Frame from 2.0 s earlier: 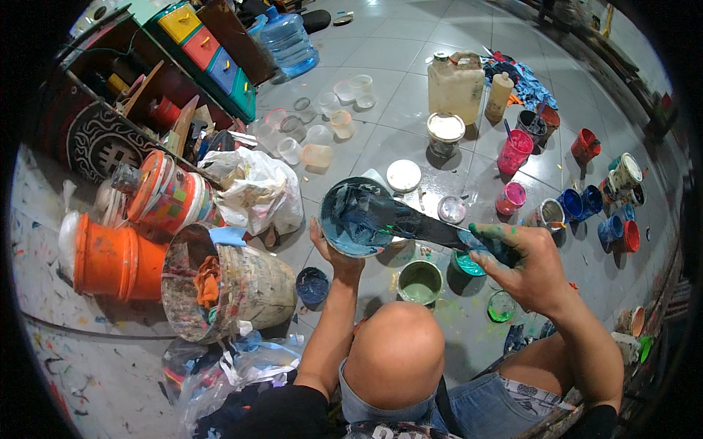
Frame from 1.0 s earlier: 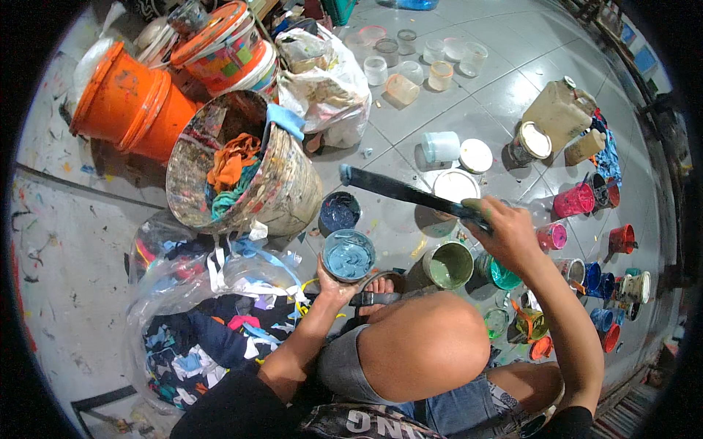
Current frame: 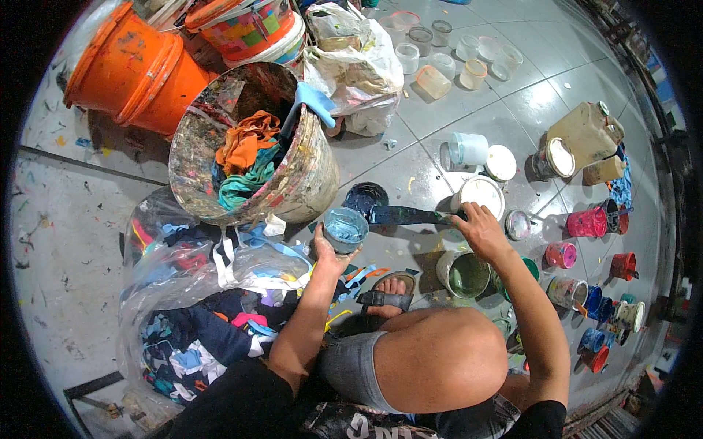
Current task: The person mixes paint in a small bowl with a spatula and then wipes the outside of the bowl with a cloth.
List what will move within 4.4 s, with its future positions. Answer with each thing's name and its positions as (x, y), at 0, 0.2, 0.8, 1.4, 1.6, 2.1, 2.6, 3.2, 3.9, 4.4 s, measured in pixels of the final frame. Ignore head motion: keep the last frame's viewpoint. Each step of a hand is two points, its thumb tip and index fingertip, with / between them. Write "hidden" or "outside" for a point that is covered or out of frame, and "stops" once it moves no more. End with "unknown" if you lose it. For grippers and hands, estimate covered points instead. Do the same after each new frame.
small light-blue paint bowl: (345, 228) (351, 223) (355, 203) (377, 201) (376, 198) (378, 196) (381, 185) (618, 321) (557, 404) (543, 401)
long dark spatula with teal paint-smeared handle: (420, 216) (432, 216) (437, 215) (450, 219) (457, 223) (467, 229) (515, 236) (599, 406) outside outside
left hand: (319, 222)/(339, 216) (327, 214)/(346, 210) (336, 187)/(345, 192) (371, 181)/(353, 188) (372, 178)/(354, 185) (366, 177)/(354, 185) (352, 161)/(379, 162) (640, 302)/(631, 317) (576, 390)/(566, 404) (564, 394)/(555, 398)
right hand: (468, 229)/(452, 217) (477, 230)/(463, 218) (483, 235)/(471, 223) (498, 240)/(486, 227) (503, 244)/(493, 232) (511, 251)/(500, 238) (563, 283)/(557, 263) outside outside outside

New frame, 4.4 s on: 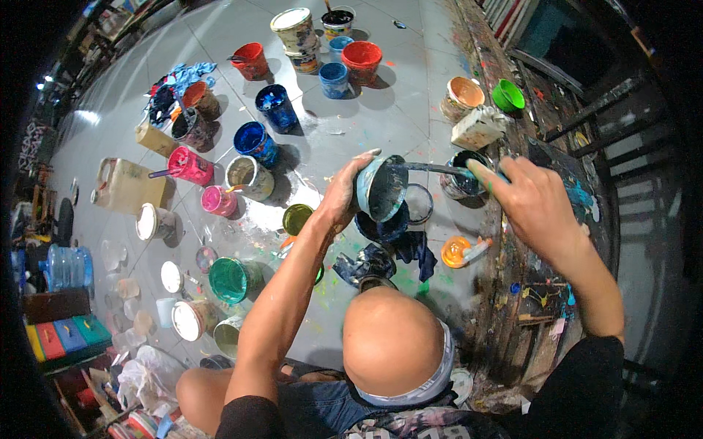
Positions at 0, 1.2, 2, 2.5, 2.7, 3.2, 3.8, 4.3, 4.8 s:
small light-blue paint bowl: (381, 188) (379, 182) (357, 184) (375, 199) (376, 199) (373, 197) (368, 186) (380, 189) (377, 176)
long dark spatula with teal paint-smeared handle: (445, 169) (421, 215) (421, 240) (426, 255) (428, 259) (436, 267) (435, 196) (431, 219) (401, 247)
left hand: (363, 154)/(384, 156) (364, 146)/(384, 151) (350, 165)/(352, 155) (381, 195)/(372, 172) (381, 197)/(372, 174) (376, 191)/(368, 169) (345, 158)/(363, 159) (363, 162)/(372, 155) (352, 155)/(368, 147)
right hand: (505, 192)/(479, 163) (448, 232)/(443, 235) (452, 264)/(451, 256) (448, 289)/(446, 270) (452, 300)/(450, 280) (470, 317)/(467, 291) (492, 245)/(472, 213) (462, 254)/(461, 240) (425, 269)/(418, 279)

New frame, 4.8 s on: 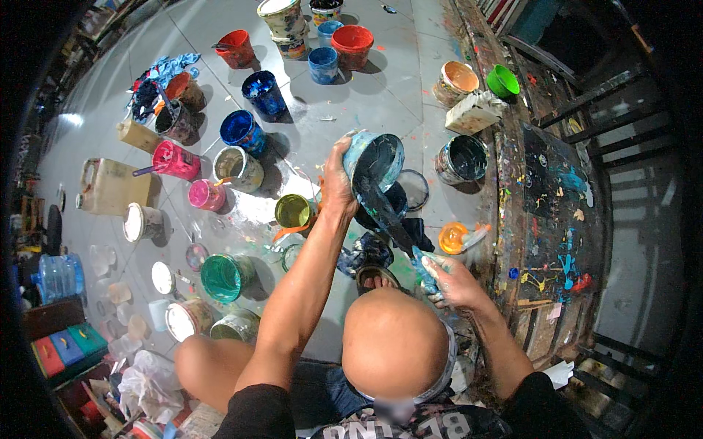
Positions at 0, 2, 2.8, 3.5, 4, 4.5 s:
small light-blue paint bowl: (373, 162) (360, 176) (360, 175) (359, 176) (348, 165) (342, 161)
long dark spatula with teal paint-smeared handle: (400, 236) (431, 243) (430, 249) (426, 262) (437, 235) (417, 177)
left hand: (346, 141)/(363, 133) (352, 160)/(346, 151) (351, 159)/(345, 151) (345, 160)/(341, 153) (320, 146)/(337, 143) (313, 141)/(345, 137)
right hand: (426, 258)/(419, 268) (451, 286)/(450, 274) (453, 291)/(455, 281) (440, 308)/(444, 289) (467, 291)/(471, 270) (480, 222)/(466, 187)

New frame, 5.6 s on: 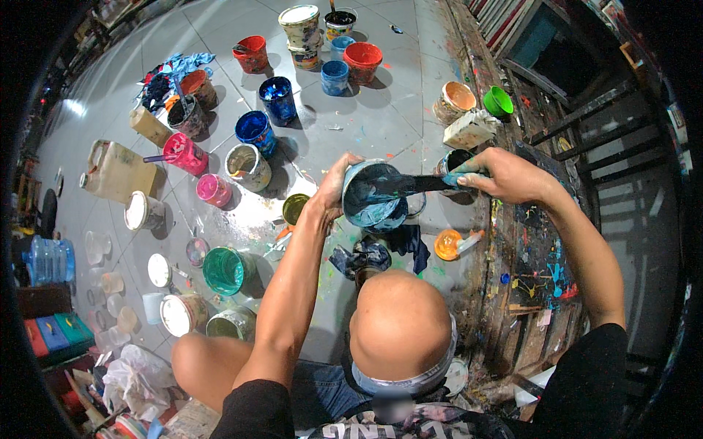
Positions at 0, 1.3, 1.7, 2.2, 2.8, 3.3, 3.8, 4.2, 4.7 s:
small light-blue paint bowl: (372, 194) (371, 183) (379, 190) (366, 178) (369, 171) (361, 168) (364, 160) (362, 170) (369, 181)
long dark spatula with teal paint-smeared handle: (426, 183) (429, 235) (430, 256) (442, 234) (430, 191) (404, 224) (415, 211) (421, 165) (424, 148)
left hand: (359, 156)/(384, 165) (364, 168)/(365, 157) (378, 181)/(376, 163) (349, 157)/(362, 151) (348, 142)/(362, 140) (331, 140)/(356, 134) (333, 140)/(362, 137) (346, 139)/(368, 152) (363, 149)/(376, 163)
right hand: (465, 184)/(464, 178) (458, 272)/(460, 262) (457, 295)/(457, 277) (488, 285)/(480, 257) (470, 233)/(456, 200) (436, 253)/(430, 238) (452, 249)/(442, 234) (493, 181)/(462, 161) (482, 156)/(477, 147)

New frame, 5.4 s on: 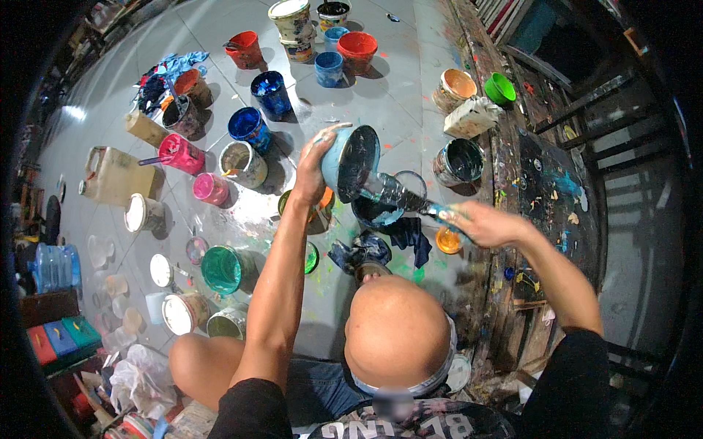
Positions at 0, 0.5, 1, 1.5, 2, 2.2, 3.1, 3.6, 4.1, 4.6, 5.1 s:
small light-blue paint bowl: (350, 162) (348, 157) (364, 179) (366, 178) (353, 166) (357, 170) (364, 186) (350, 164) (367, 170) (373, 163) (368, 178)
long dark spatula with teal paint-smeared handle: (413, 201) (410, 219) (418, 242) (436, 250) (434, 214) (434, 204) (418, 200) (427, 200) (416, 202) (429, 196) (424, 238)
left hand: (331, 133)/(354, 125) (328, 140)/(341, 134) (371, 170)/(361, 154) (370, 169)/(361, 154) (321, 139)/(350, 141) (332, 137)/(361, 140) (341, 142)/(356, 147) (326, 137)/(350, 142) (333, 142)/(359, 142) (340, 138)/(365, 140) (368, 166)/(359, 153)
right hand: (448, 217)/(447, 220) (445, 250)/(443, 254) (449, 285)/(446, 265) (480, 291)/(468, 267) (488, 266)/(483, 241) (486, 235)/(478, 212) (466, 214)/(458, 207) (467, 224)/(466, 217) (451, 226)/(451, 223) (455, 231)/(454, 220) (459, 274)/(456, 255)

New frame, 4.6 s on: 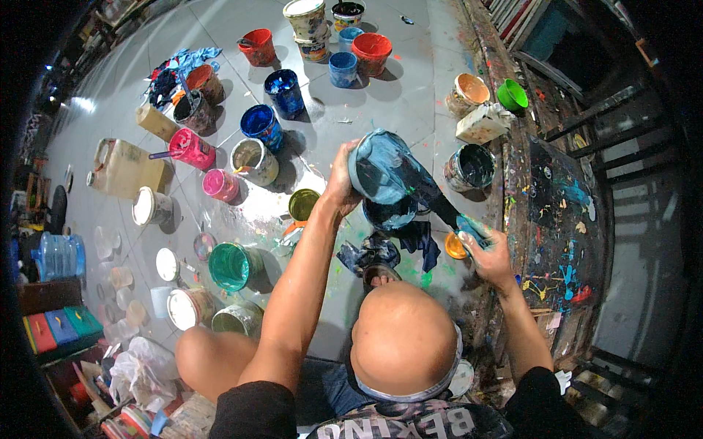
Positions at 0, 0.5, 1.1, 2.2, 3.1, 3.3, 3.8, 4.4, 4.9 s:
small light-blue paint bowl: (381, 167) (375, 181) (375, 180) (147, 142) (162, 226) (161, 227) (130, 232) (116, 229) (127, 222)
long dark spatula with teal paint-smeared handle: (436, 201) (430, 243) (455, 257) (403, 120) (185, 231) (203, 249) (201, 222) (187, 294) (192, 223)
left hand: (349, 140)/(374, 144) (377, 169)/(367, 156) (370, 164)/(366, 156) (106, 137)/(138, 107) (119, 211)/(146, 189) (115, 212)/(144, 183) (87, 244)/(101, 211) (76, 258)/(85, 206) (84, 251)/(96, 207)
right hand: (461, 236)/(461, 226) (464, 279)/(462, 260) (498, 298)/(490, 274) (461, 204)/(460, 172) (275, 245)/(216, 222) (288, 253)/(229, 229) (254, 231)/(261, 219) (213, 297)/(237, 318) (245, 239)/(261, 236)

